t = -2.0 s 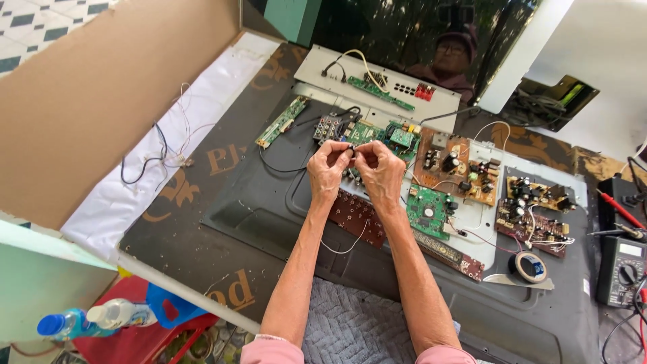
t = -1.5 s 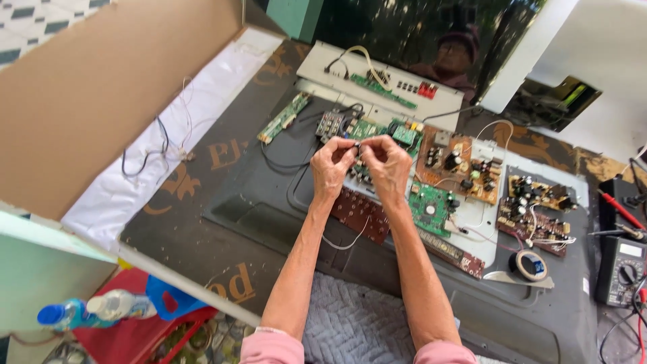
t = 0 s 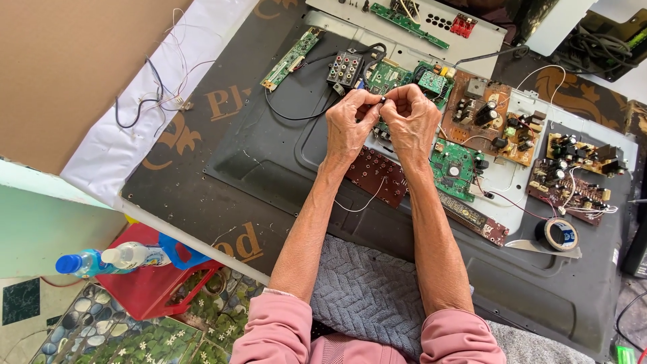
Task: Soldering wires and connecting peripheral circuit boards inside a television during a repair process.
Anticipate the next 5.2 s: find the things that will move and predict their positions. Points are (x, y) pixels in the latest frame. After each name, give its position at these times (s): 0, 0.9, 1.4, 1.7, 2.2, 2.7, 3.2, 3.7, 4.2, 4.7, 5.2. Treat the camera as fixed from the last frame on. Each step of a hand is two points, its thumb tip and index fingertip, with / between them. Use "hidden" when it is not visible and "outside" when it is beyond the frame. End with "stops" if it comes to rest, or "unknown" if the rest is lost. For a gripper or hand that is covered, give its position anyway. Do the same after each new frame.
left hand: (380, 105)/(379, 103) (380, 106)/(381, 103) (380, 106)/(379, 104) (379, 103)/(379, 99) (375, 98)/(375, 94) (375, 97)/(376, 92) (370, 96)/(369, 90) (371, 95)/(369, 89) (375, 96)/(372, 91) stops
right hand: (391, 105)/(387, 104) (392, 105)/(386, 102) (392, 105)/(385, 102) (389, 98)/(386, 97) (396, 92)/(397, 83) (392, 89)/(388, 88) (342, 130)/(332, 128) (382, 104)/(379, 101) (388, 104)/(385, 102) (390, 104)/(383, 102) (386, 99)/(381, 97)

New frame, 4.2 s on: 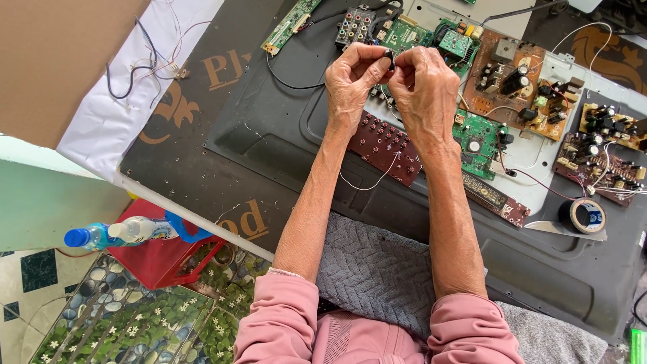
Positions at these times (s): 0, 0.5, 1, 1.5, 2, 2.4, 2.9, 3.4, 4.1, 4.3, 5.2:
left hand: (389, 60)/(386, 55) (388, 60)/(385, 57) (390, 63)/(388, 58) (393, 64)/(390, 58) (392, 64)/(389, 60) (382, 58)/(382, 51) (382, 57)/(379, 53) (384, 59)/(381, 47) (383, 57)/(389, 59) (404, 75)/(393, 50) (398, 66)/(399, 57)
right hand: (404, 70)/(400, 68) (407, 69)/(399, 67) (402, 64)/(396, 62) (404, 68)/(398, 67) (403, 68)/(397, 66) (394, 68)/(390, 64) (400, 70)/(391, 66) (397, 58)/(393, 52) (397, 62)/(394, 60) (403, 54)/(405, 52) (409, 49)/(410, 51)

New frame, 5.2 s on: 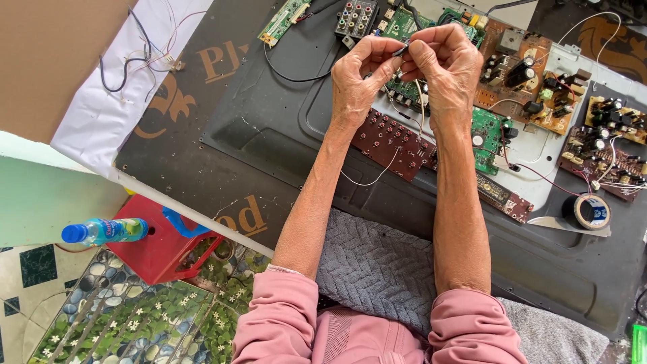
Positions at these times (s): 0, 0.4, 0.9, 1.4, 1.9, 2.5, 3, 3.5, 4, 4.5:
wire bundle with black taped end: (400, 51) (403, 49) (406, 54) (407, 57) (405, 63) (402, 69) (391, 46) (398, 51) (394, 53) (393, 56)
left hand: (400, 57)/(402, 48) (394, 57)/(399, 47) (398, 63)/(403, 54) (402, 65)/(404, 58) (401, 70)/(399, 69) (390, 77)/(393, 74) (386, 57)/(387, 54) (393, 63)/(393, 62) (389, 72)/(388, 69) (389, 73)/(387, 70)
right hand: (413, 39)/(414, 41) (417, 38)/(418, 40) (417, 39)/(420, 40) (415, 40)/(420, 42) (407, 44)/(412, 48) (404, 51)/(408, 53) (418, 35)/(425, 45) (404, 45)/(405, 55) (400, 44)/(407, 61) (397, 46)/(405, 64)

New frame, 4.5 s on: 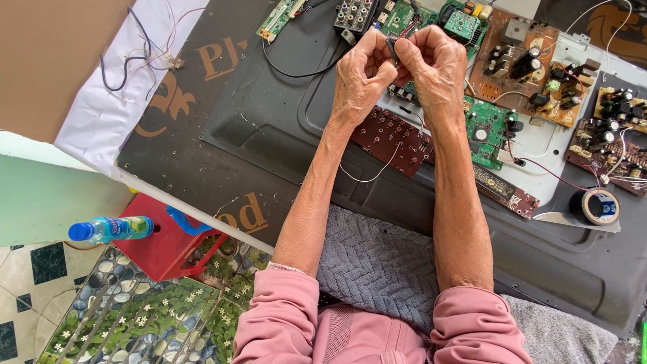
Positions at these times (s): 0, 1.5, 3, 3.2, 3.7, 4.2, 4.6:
left hand: (389, 66)/(386, 64) (382, 40)/(381, 35) (383, 41)/(380, 36) (385, 42)/(380, 36) (387, 44)/(383, 40) stops
right hand: (397, 38)/(405, 57) (385, 52)/(398, 48) (396, 49)/(391, 48) (397, 52)/(392, 50) (401, 55)/(396, 52) stops

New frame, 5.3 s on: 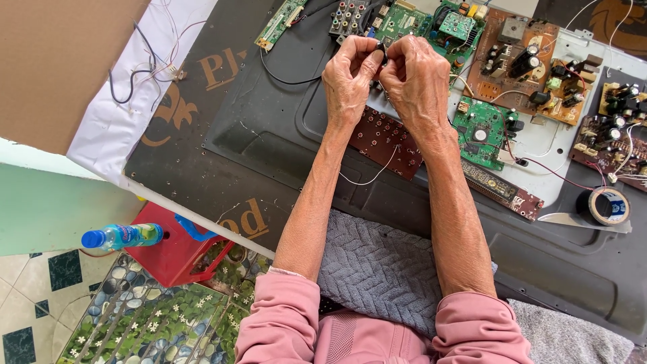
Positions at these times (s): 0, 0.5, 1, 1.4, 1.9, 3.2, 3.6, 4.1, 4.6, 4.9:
right hand: (397, 64)/(393, 60) (393, 56)/(385, 52) (386, 55)/(386, 50) (391, 59)/(389, 53) (395, 64)/(392, 58) (390, 57)/(386, 50) (388, 57)/(386, 53) (394, 62)/(394, 57) stops

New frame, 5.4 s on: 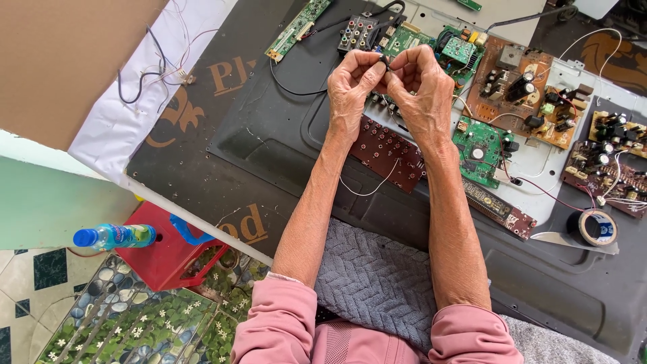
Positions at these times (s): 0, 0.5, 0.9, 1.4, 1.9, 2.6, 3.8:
wire bundle with black taped end: (385, 62) (392, 59) (409, 49) (410, 53) stops
left hand: (383, 65)/(382, 60) (389, 60)/(389, 57) (408, 49)/(406, 47) (408, 38)/(404, 50) (402, 39)/(400, 49) (408, 58)/(401, 60) (407, 62)/(402, 62)
right hand: (392, 76)/(395, 69) (393, 71)/(401, 65) (405, 60)/(414, 56) (409, 63)/(414, 55) (409, 62)/(409, 59) (418, 71)/(412, 67) (417, 78)/(416, 75)

